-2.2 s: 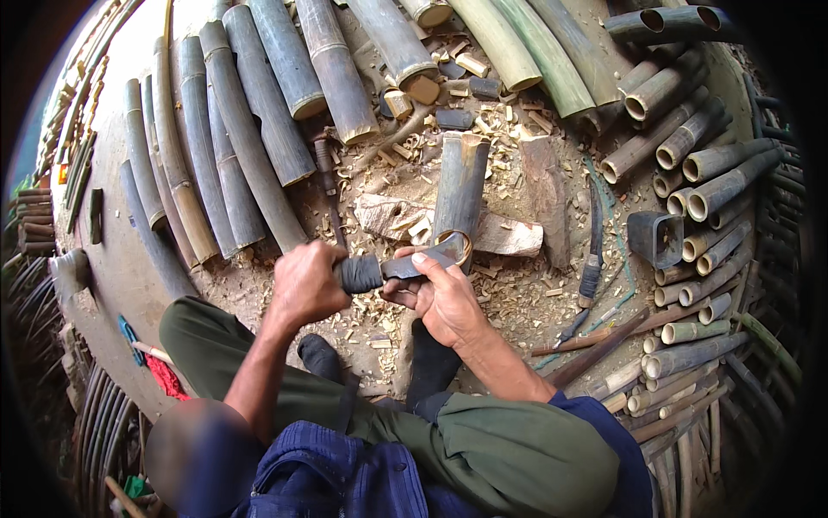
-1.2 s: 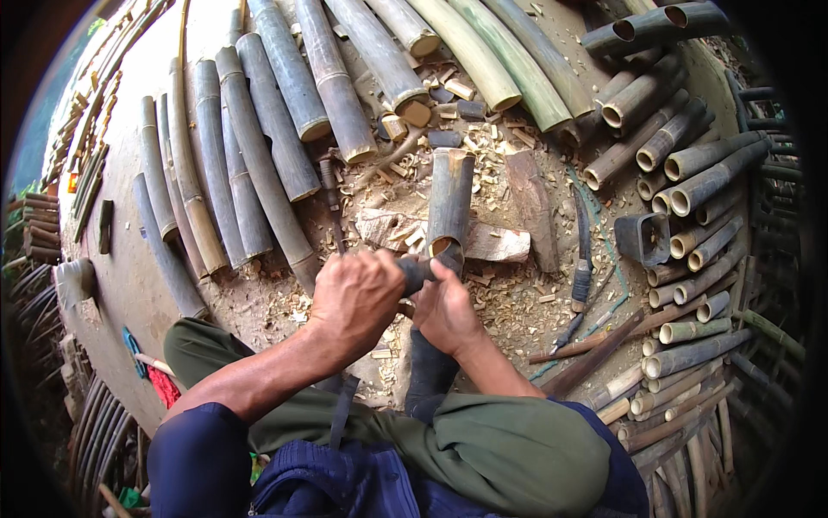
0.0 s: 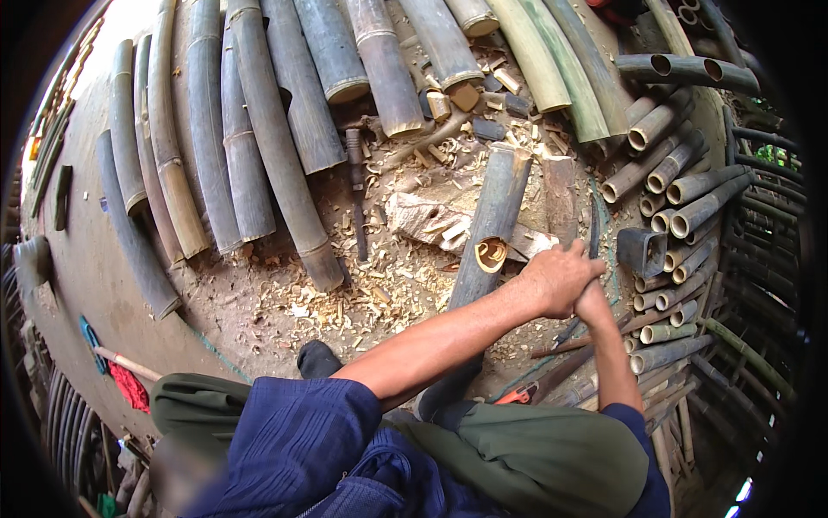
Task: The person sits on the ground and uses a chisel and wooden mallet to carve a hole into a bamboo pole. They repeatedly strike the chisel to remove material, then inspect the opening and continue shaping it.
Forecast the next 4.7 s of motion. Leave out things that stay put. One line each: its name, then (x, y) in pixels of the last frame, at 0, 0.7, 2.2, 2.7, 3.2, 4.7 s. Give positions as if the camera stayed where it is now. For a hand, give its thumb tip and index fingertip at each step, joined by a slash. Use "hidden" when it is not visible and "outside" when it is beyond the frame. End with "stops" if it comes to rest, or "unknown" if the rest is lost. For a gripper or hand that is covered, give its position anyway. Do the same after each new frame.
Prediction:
curved knife with black-wrapped handle: (562, 259) (552, 273) (543, 303) (481, 331) (441, 246) (464, 276)
left hand: (561, 298)/(591, 271) (567, 286)/(584, 209) (550, 318)/(572, 264) (456, 370)/(467, 300) (393, 253)/(392, 238) (444, 297)/(428, 295)
right hand: (534, 262)/(544, 254) (555, 283)/(547, 258) (528, 308)/(522, 280) (505, 294)/(480, 296) (475, 253)/(443, 253) (480, 265)/(446, 268)

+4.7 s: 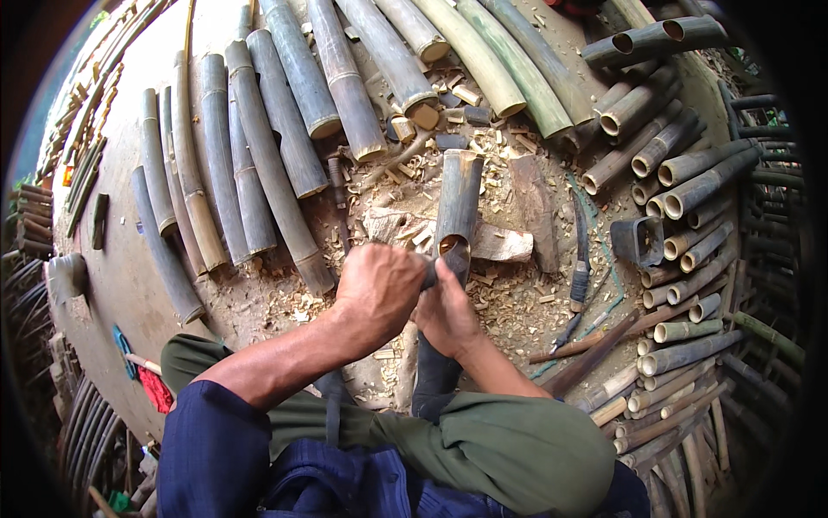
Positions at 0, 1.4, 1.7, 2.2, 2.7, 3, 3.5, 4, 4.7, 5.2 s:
curved knife with black-wrapped handle: (424, 272) (526, 240) (510, 221) (505, 312) (489, 329) (507, 331) (507, 307) (506, 314) stops
long grey-brown bamboo pole: (267, 175) (267, 175) (267, 175) (267, 175) (267, 175) (276, 149) (211, 177) (396, 145) (659, 404) (603, 196)
left hand: (404, 291)/(387, 287) (517, 253)/(534, 183) (512, 248)/(489, 175) (505, 328)/(538, 276) (349, 219)/(321, 199) (335, 251)/(306, 247) (239, 261)/(266, 180) (452, 225)/(431, 143) (543, 390)/(623, 315) (543, 337)/(541, 172)
right hand: (442, 262)/(412, 267) (515, 232)/(517, 211) (496, 230)/(497, 218) (501, 311)/(500, 287) (487, 293)/(482, 309) (496, 308)/(499, 319) (503, 298)/(501, 306) (497, 298)/(497, 306) stops

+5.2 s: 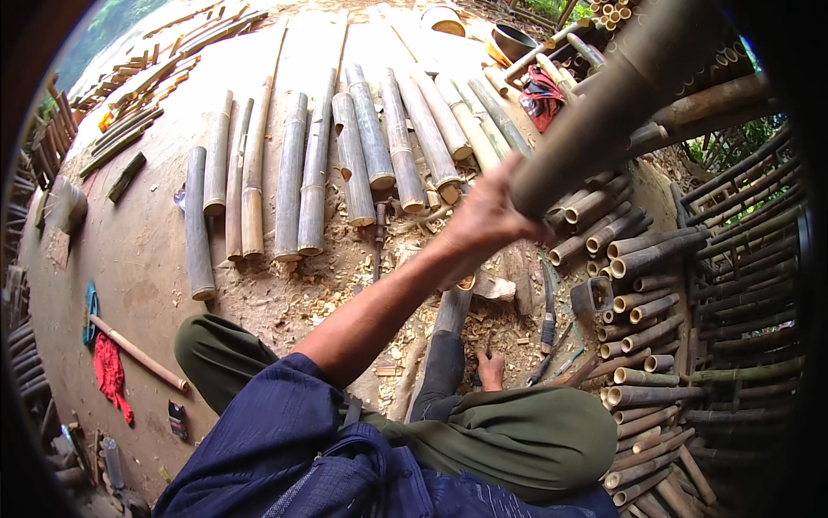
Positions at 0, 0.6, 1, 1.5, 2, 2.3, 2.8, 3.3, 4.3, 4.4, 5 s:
curved knife with black-wrapped handle: (483, 365) (502, 338) (503, 333) (505, 326) (507, 319) (480, 347) (463, 328) (444, 307) (443, 275) (449, 273) (482, 324)
long grey-brown bamboo pole: (563, 155) (343, 240) stops
left hand: (552, 237)/(545, 174) (442, 258)/(437, 214) (517, 320)/(545, 287) (503, 268)/(503, 217) (513, 327)/(534, 270) (484, 345)/(517, 320) (475, 326)/(492, 280) (415, 309)/(415, 294) (417, 276)/(411, 268) (422, 265)/(417, 258) (508, 344)/(527, 331)
right hand: (480, 351)/(484, 358) (493, 328)/(488, 339) (510, 318)/(516, 303) (502, 265)/(499, 249) (504, 336)/(498, 323) (471, 371)/(481, 333) (467, 311)/(457, 305) (462, 300)/(442, 303) (463, 274)/(450, 273) (468, 273)/(455, 269) (469, 334)/(468, 336)

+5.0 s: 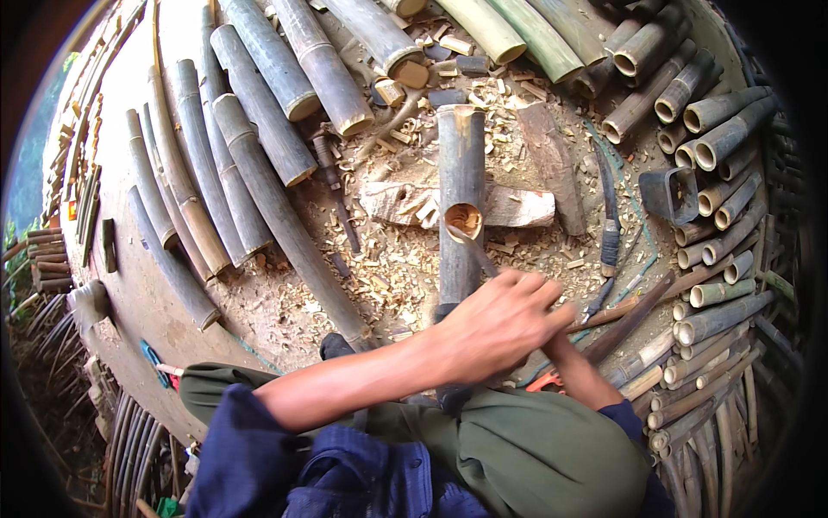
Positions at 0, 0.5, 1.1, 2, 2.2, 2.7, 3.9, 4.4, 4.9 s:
curved knife with black-wrapped handle: (498, 281) (506, 170) (502, 177) (513, 283) (521, 283) (497, 295) (472, 319) (416, 229) (505, 273)
left hand: (530, 333)/(560, 308) (517, 207)/(482, 129) (504, 208)/(473, 118) (513, 308)/(545, 264) (525, 311)/(553, 256) (489, 316)/(532, 274) (477, 355)/(459, 326) (366, 225)/(363, 228) (534, 325)/(568, 299)
right hand: (486, 285)/(489, 280) (484, 182)/(491, 179) (486, 176)/(489, 164) (508, 303)/(504, 272) (522, 302)/(516, 263) (477, 300)/(490, 254) (472, 272)/(469, 295) (452, 214)/(420, 218) (502, 297)/(503, 268)

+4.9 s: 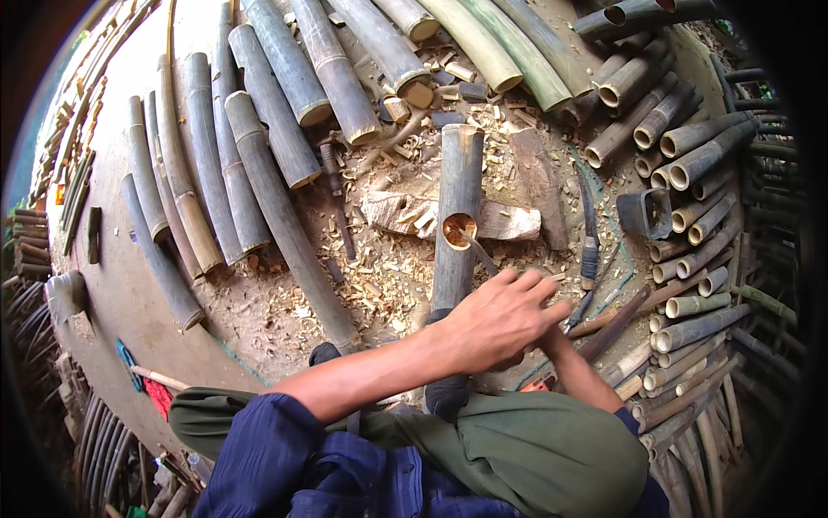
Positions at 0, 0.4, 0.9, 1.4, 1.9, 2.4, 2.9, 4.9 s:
curved knife with black-wrapped handle: (501, 280) (535, 233) (520, 254) (515, 285) (516, 314) stops
long grey-brown bamboo pole: (283, 225) (283, 225) (283, 225) (283, 225) (297, 229) (230, 152) (561, 110) (697, 306)
thick wooden club mallet: (540, 186) (540, 186) (540, 186) (540, 186) (540, 186) (566, 180) (719, 420) hidden
left hand: (528, 327)/(559, 302) (549, 242)/(533, 161) (545, 264)/(547, 200) (514, 304)/(541, 251) (324, 252)/(296, 252) (269, 215)/(269, 168) (603, 240)/(576, 130) (619, 332)/(633, 265)
right hand: (496, 304)/(496, 278) (542, 233)/(535, 210) (535, 268)/(525, 246) (501, 296)/(499, 266) (533, 271)/(558, 256) (562, 194)/(572, 193) (676, 390)/(676, 337) unknown

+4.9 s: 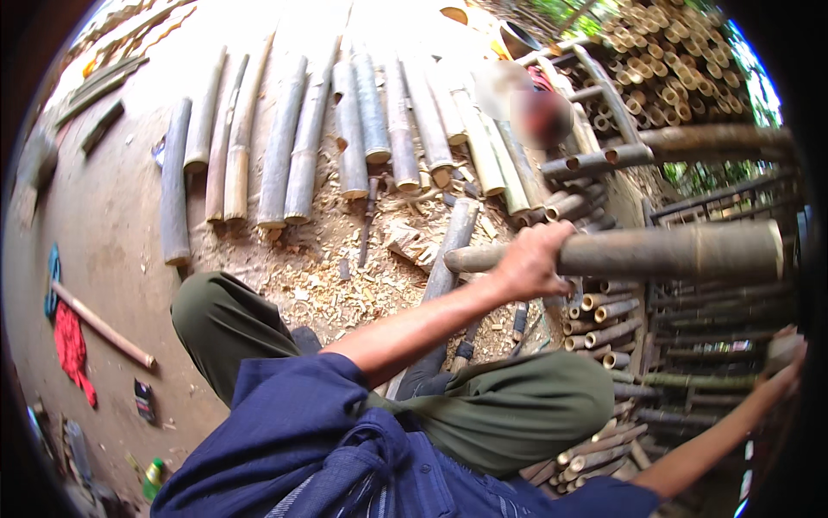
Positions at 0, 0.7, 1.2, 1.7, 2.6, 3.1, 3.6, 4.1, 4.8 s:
curved knife with black-wrapped handle: (466, 347) (466, 347) (471, 351) (429, 297) (461, 321) (461, 254) (469, 302) (491, 250) (482, 292)
long grey-brown bamboo pole: (602, 255) (540, 144) (326, 189) (347, 184) stops
thick wooden club mallet: (783, 352) (515, 328) (515, 312) stops
left hand: (568, 284)/(572, 246) (538, 170)/(517, 149) (348, 171)/(327, 143) (405, 313)/(405, 291) (471, 350)/(443, 335) (445, 247)/(441, 240) (466, 326)/(464, 319) (505, 266)/(524, 229) (497, 317)/(527, 269)
right hand: (774, 317)/(781, 319) (493, 339)/(518, 327) (471, 346)/(481, 332) (447, 286)/(432, 291) (459, 297)/(452, 310) (463, 260)/(453, 257) (462, 307)/(449, 303) (501, 265)/(505, 253) (487, 325)/(482, 313)

